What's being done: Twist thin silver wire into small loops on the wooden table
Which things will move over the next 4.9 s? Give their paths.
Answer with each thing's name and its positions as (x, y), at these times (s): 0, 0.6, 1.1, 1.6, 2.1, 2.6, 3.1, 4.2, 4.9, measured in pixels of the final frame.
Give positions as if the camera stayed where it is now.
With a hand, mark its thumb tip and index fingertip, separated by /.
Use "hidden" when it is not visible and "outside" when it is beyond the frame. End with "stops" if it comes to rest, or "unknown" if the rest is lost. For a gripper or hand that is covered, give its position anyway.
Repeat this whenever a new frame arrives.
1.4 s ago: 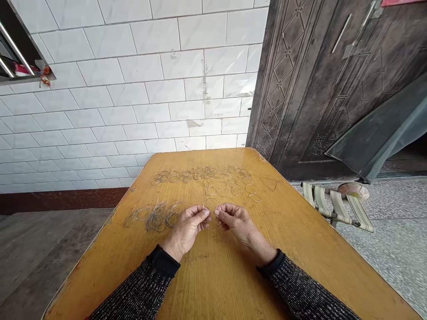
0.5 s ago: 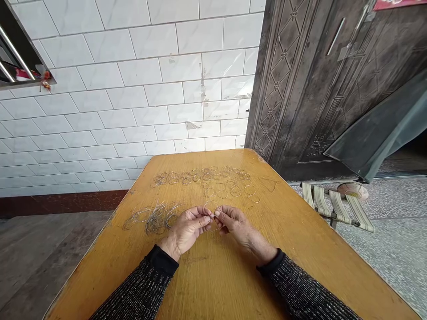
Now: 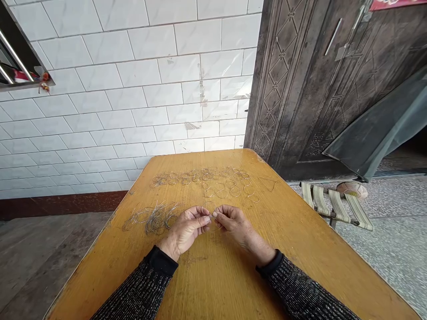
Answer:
left hand: (211, 219)/(207, 216) (211, 218)/(207, 215) (211, 217)/(210, 215) (212, 218)/(211, 218) (206, 212)/(204, 213) (207, 214)/(207, 215) (206, 212)/(204, 212) (202, 207)/(202, 212) (205, 210)/(204, 216)
right hand: (211, 212)/(220, 223) (216, 208)/(216, 214) (217, 207)/(218, 215) (220, 203)/(221, 209) (214, 210)/(217, 215) (214, 212)/(215, 216) (218, 206)/(217, 212) (213, 214)/(218, 220) (213, 214)/(218, 221)

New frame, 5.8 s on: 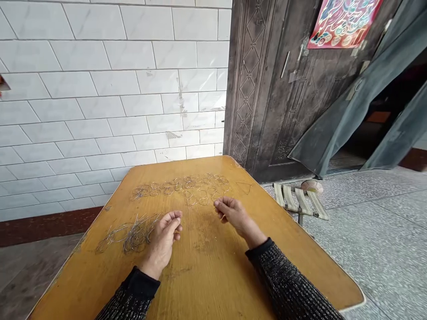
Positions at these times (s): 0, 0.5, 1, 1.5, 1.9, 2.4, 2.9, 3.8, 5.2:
thin silver wire: (213, 210) (236, 203) (233, 202) stops
coiled silver wire strands: hidden hidden hidden (154, 237) (159, 238) (150, 232) (161, 230) (180, 229) (175, 229)
left hand: (182, 219)/(181, 216) (184, 222)/(184, 218) (155, 210)/(157, 206) (156, 229)/(155, 233) (158, 231)/(160, 232) (148, 222)/(151, 224) (161, 224)/(164, 222) (176, 234)/(178, 219) (171, 228)/(168, 220)
right hand: (215, 203)/(219, 211) (239, 198)/(241, 203) (233, 198)/(232, 201) (218, 210)/(217, 213) (217, 210)/(215, 212) (217, 211)/(214, 213) (191, 227)/(189, 230) (192, 232)/(189, 234) (187, 242)/(184, 245)

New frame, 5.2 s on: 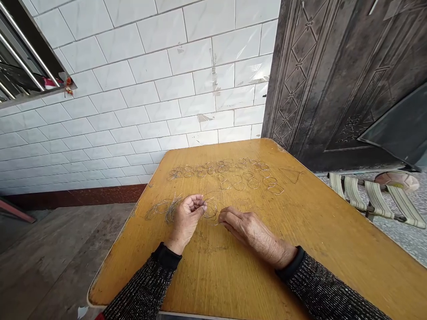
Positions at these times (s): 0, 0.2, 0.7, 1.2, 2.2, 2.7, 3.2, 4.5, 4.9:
thin silver wire: hidden hidden hidden hidden (211, 209) (210, 215) (205, 208) (216, 203) (221, 204)
coiled silver wire strands: (210, 208) (210, 207) (210, 207) (213, 208) (227, 199) (231, 197) (245, 205) (234, 233) (234, 233)
left hand: (207, 206)/(203, 199) (205, 204)/(201, 197) (209, 208)/(204, 203) (210, 207)/(205, 203) (206, 204)/(204, 202) (211, 210)/(211, 209) (201, 201)/(203, 203) (207, 208)/(209, 201) (214, 213)/(214, 196)
right hand: (224, 222)/(220, 224) (227, 220)/(221, 223) (229, 216)/(224, 214) (228, 212)/(226, 217) (242, 192)/(241, 197) (246, 191)/(245, 194) (250, 189)/(250, 194) (228, 217)/(224, 213) (226, 217)/(221, 218)

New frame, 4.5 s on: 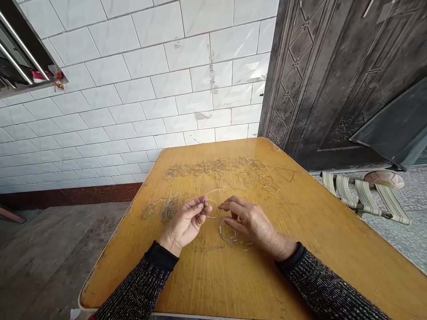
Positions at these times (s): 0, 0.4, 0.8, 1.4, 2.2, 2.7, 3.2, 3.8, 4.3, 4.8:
thin silver wire: (213, 202) (218, 203) (220, 206) (222, 192) (252, 199) (270, 207) (293, 216) stops
coiled silver wire strands: (230, 232) (230, 232) (230, 232) (230, 232) (230, 232) (233, 233) (231, 220) (227, 221) (233, 217) (231, 206)
left hand: (204, 206)/(205, 200) (210, 212)/(210, 195) (213, 214)/(213, 195) (205, 204)/(205, 200) (206, 216)/(211, 213) (224, 228)/(223, 229) (225, 210)/(225, 214) (218, 204)/(217, 211) (225, 210)/(227, 214) (221, 208)/(222, 208)
right hand: (224, 216)/(220, 212) (222, 215)/(218, 217) (225, 211)/(223, 215) (239, 197)/(237, 202) (258, 198)/(257, 204) (281, 223)/(279, 226) (236, 207)/(238, 215) (237, 215)/(233, 215) (240, 200)/(241, 208) (244, 194)/(243, 200)

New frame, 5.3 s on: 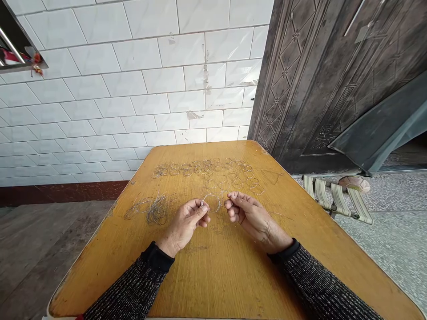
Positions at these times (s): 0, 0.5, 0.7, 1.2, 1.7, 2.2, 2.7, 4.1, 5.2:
coiled silver wire strands: (213, 201) (212, 205) (210, 207) (208, 208) (223, 190) (255, 193) (237, 208) (213, 205) (214, 216)
thin silver wire: hidden hidden hidden hidden (211, 213) (212, 229) (219, 234) (214, 234) (214, 234)
left hand: (208, 208)/(208, 210) (205, 206)/(202, 204) (204, 205)/(202, 204) (210, 211)/(210, 207) (204, 208)/(206, 206) (208, 219)/(215, 220) (208, 221)/(215, 220) (203, 204)/(207, 206) (209, 209)/(212, 213)
right hand: (231, 196)/(229, 200) (227, 200)/(227, 205) (224, 205)/(223, 208) (226, 203)/(225, 206) (235, 193)/(235, 196) (262, 181)/(263, 182) (242, 192)/(242, 193) (226, 206)/(221, 205) (222, 210)/(218, 212)

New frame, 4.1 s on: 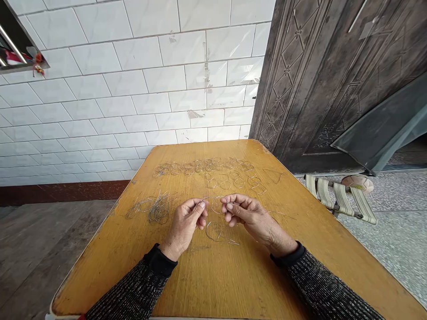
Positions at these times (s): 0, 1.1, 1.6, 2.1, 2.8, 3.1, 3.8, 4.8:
coiled silver wire strands: (214, 204) (216, 215) (215, 214) (218, 217) (217, 214) (215, 216) (211, 211) (218, 210)
left hand: (205, 203)/(208, 205) (211, 208)/(213, 213) (209, 210)/(212, 214) (209, 214)/(211, 213) (206, 217)/(210, 217) (206, 216)/(210, 216) (202, 209)/(201, 207) (205, 216)/(208, 216)
right hand: (228, 206)/(223, 204) (223, 209)/(220, 211) (227, 210)/(224, 211) (228, 204)/(230, 205) (221, 209)/(225, 213) (221, 213)/(220, 209) (221, 220)/(213, 205) (227, 211)/(225, 205)

